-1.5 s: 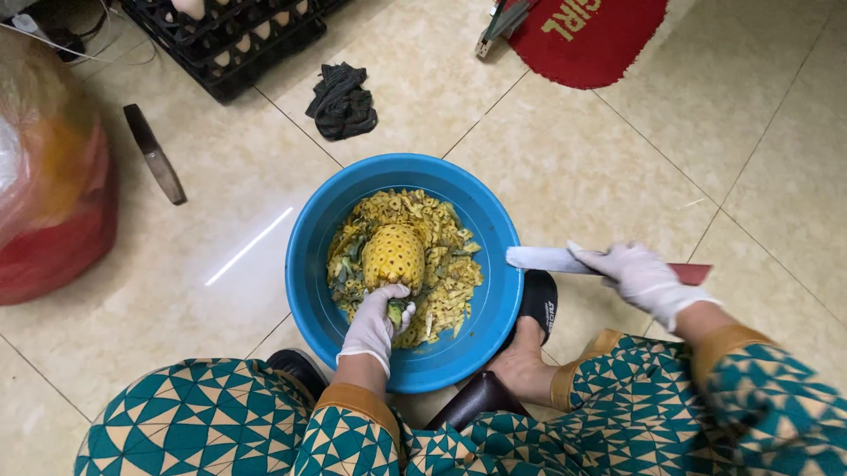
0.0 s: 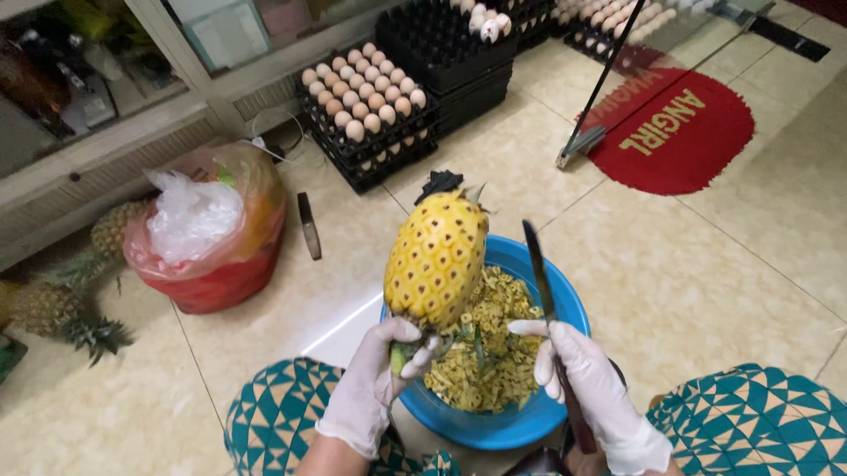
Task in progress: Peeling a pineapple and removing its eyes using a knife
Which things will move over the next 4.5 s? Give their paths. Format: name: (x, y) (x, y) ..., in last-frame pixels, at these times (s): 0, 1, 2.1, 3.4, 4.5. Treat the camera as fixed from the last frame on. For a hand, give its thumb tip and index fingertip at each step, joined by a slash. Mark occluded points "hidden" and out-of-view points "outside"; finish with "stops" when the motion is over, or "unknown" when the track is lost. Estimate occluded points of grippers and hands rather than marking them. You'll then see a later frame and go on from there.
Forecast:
peeled yellow pineapple: (434, 262) (439, 259) (415, 254) (433, 264) (427, 264)
large knife with reddish-brown handle: (553, 331) (507, 341) (491, 317) (484, 256) (479, 286)
left hand: (417, 337)/(438, 328) (440, 318)/(443, 309) (431, 309)/(424, 305) (436, 323)/(429, 313) (433, 321)/(431, 323)
right hand: (555, 321)/(514, 342) (496, 364)/(518, 340) (476, 331)/(505, 324) (478, 267)/(491, 289) (464, 296)/(492, 299)

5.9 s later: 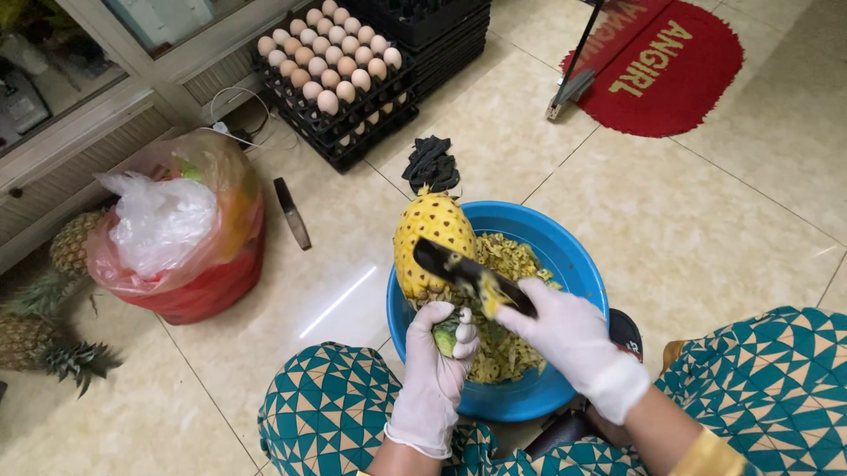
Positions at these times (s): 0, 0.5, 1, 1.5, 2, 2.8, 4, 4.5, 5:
peeled yellow pineapple: (434, 247) (430, 251) (445, 255) (447, 257) (441, 250) (455, 256) (467, 267) (470, 272) (474, 271)
large knife with reddish-brown handle: (500, 291) (494, 278) (501, 253) (551, 326) (522, 318) (508, 264) (534, 261) (567, 279) (592, 261)
left hand: (453, 310)/(451, 313) (446, 314)/(451, 315) (453, 322)/(456, 325) (447, 326)/(461, 339) (442, 312)/(456, 323) (457, 320)/(470, 334) (460, 345)/(469, 358) (462, 349)/(485, 341) (461, 348)/(472, 365)
right hand: (495, 311)/(519, 298) (489, 299)/(508, 286) (494, 267)/(510, 270) (557, 288)/(518, 341) (523, 342)/(544, 322) (505, 289)/(523, 282) (541, 280)/(548, 273) (571, 299)/(578, 296) (573, 258)/(551, 290)

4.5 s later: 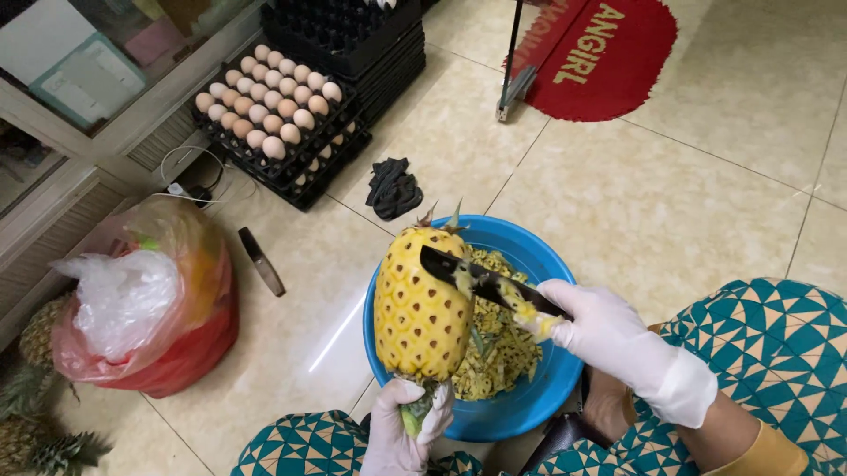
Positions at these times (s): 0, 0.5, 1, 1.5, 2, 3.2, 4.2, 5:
peeled yellow pineapple: (423, 304) (424, 305) (387, 293) (377, 295) (388, 297) (401, 307) (375, 334) (383, 322)
large knife with reddish-brown handle: (516, 296) (534, 276) (500, 359) (469, 331) (456, 269) (476, 290) (450, 295) (495, 383)
left hand: (425, 386)/(451, 370) (421, 387)/(436, 402) (394, 360)/(407, 373) (389, 364)/(407, 377) (397, 370)/(414, 387) (399, 391)/(416, 411) (378, 422)/(400, 442) (379, 392)/(394, 417)
right hand: (520, 318)/(533, 309) (513, 277)/(501, 311) (503, 387)/(516, 346) (469, 355)/(490, 327) (458, 287)/(465, 311) (478, 316)/(487, 301) (442, 311)/(472, 315) (502, 411)/(510, 361)

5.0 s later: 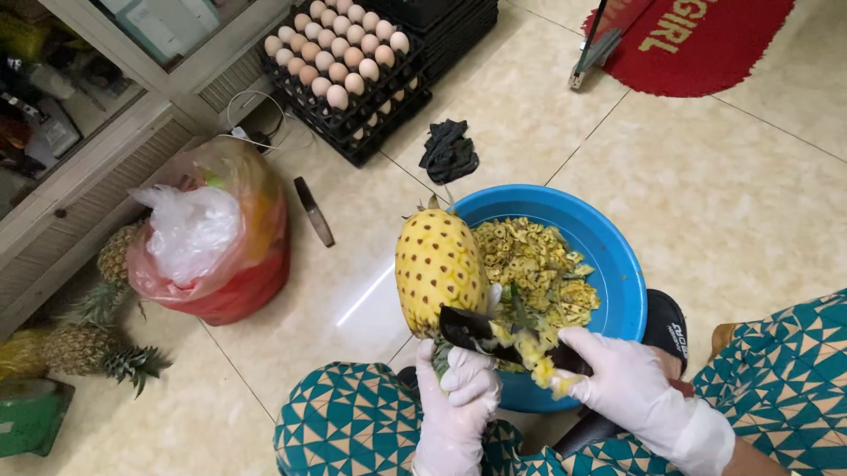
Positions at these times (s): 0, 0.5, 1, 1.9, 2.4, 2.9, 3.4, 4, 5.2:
peeled yellow pineapple: (441, 274) (443, 274) (435, 273) (446, 279) (452, 275) (464, 279) (443, 268) (447, 275) (435, 280)
large knife with reddish-brown handle: (543, 352) (498, 267) (509, 309) (497, 258) (520, 299) (501, 233) (535, 322) (548, 318) (506, 293)
left hand: (430, 341)/(443, 366) (437, 339)/(452, 361) (435, 343)/(453, 366) (435, 343)/(450, 369) (438, 341)/(453, 371) (453, 350)/(468, 378) (435, 339)/(452, 370) (437, 347)/(454, 380) (431, 347)/(454, 375)
right hand: (548, 379)/(560, 334) (495, 288)/(512, 287) (503, 325)/(525, 305) (487, 270)/(508, 284) (513, 319)/(534, 304) (496, 247)/(510, 254) (534, 342)/(549, 316) (547, 334)/(546, 336) (500, 316)/(520, 309)

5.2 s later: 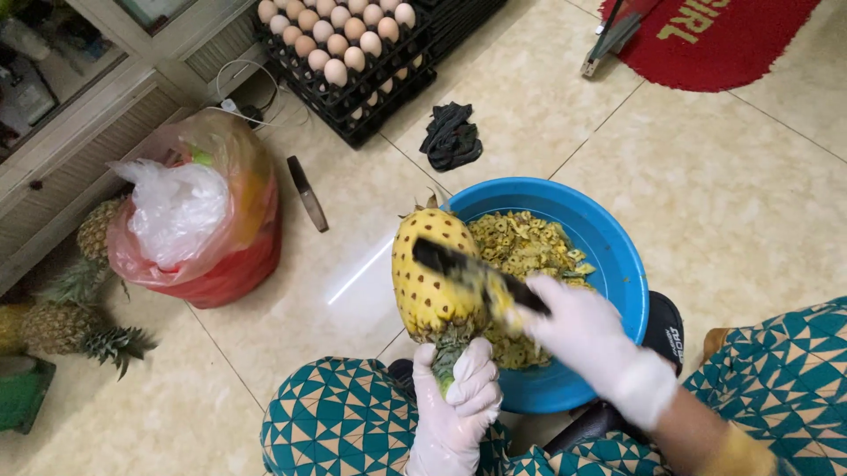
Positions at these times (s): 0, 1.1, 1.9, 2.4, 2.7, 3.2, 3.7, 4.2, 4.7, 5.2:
peeled yellow pineapple: (438, 274) (445, 258) (430, 253) (437, 264) (444, 271) (450, 279) (466, 288) (441, 266) (436, 263) (438, 256)
large knife with reddish-brown handle: (510, 288) (553, 332) (506, 289) (507, 266) (503, 245) (510, 241) (513, 224) (537, 332) (506, 300) (524, 303)
left hand: (432, 344)/(454, 373) (468, 335)/(427, 286) (459, 330)/(414, 278) (464, 339)/(411, 285) (465, 350)/(395, 289) (467, 361)/(425, 301) (476, 372)/(435, 308) (458, 339)/(441, 324) (459, 329)/(439, 310) (460, 326)/(439, 303)
right hand: (503, 313)/(523, 305) (554, 368)/(568, 318) (504, 312)/(527, 301) (503, 285)/(517, 281) (499, 268)/(514, 271) (506, 261)/(520, 282) (517, 239)/(529, 258) (537, 358)/(554, 326) (498, 319)/(527, 306) (524, 324)/(547, 315)

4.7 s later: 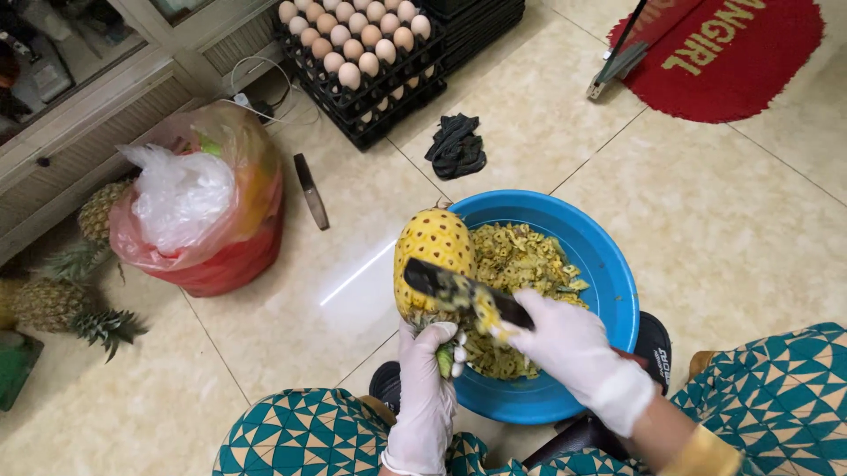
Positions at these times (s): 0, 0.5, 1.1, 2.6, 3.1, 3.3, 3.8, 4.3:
peeled yellow pineapple: (434, 264) (436, 258) (426, 258) (459, 265) (457, 254) (467, 263) (435, 258) (447, 265)
large knife with reddish-brown handle: (499, 305) (517, 310) (472, 265) (512, 235) (541, 317) (538, 257) (528, 336) (501, 247)
left hand: (452, 330)/(434, 311) (453, 326)/(435, 304) (451, 321)/(424, 297) (465, 331)/(448, 301) (457, 326)/(452, 308) (463, 333)/(455, 310) (452, 324)/(412, 271) (458, 335)/(397, 286)
right hand: (490, 322)/(519, 313) (515, 329)/(538, 323) (462, 279)/(491, 282) (500, 245)/(517, 256) (538, 336)/(561, 321) (532, 275)/(543, 288) (529, 366)/(550, 334) (495, 261)/(507, 281)

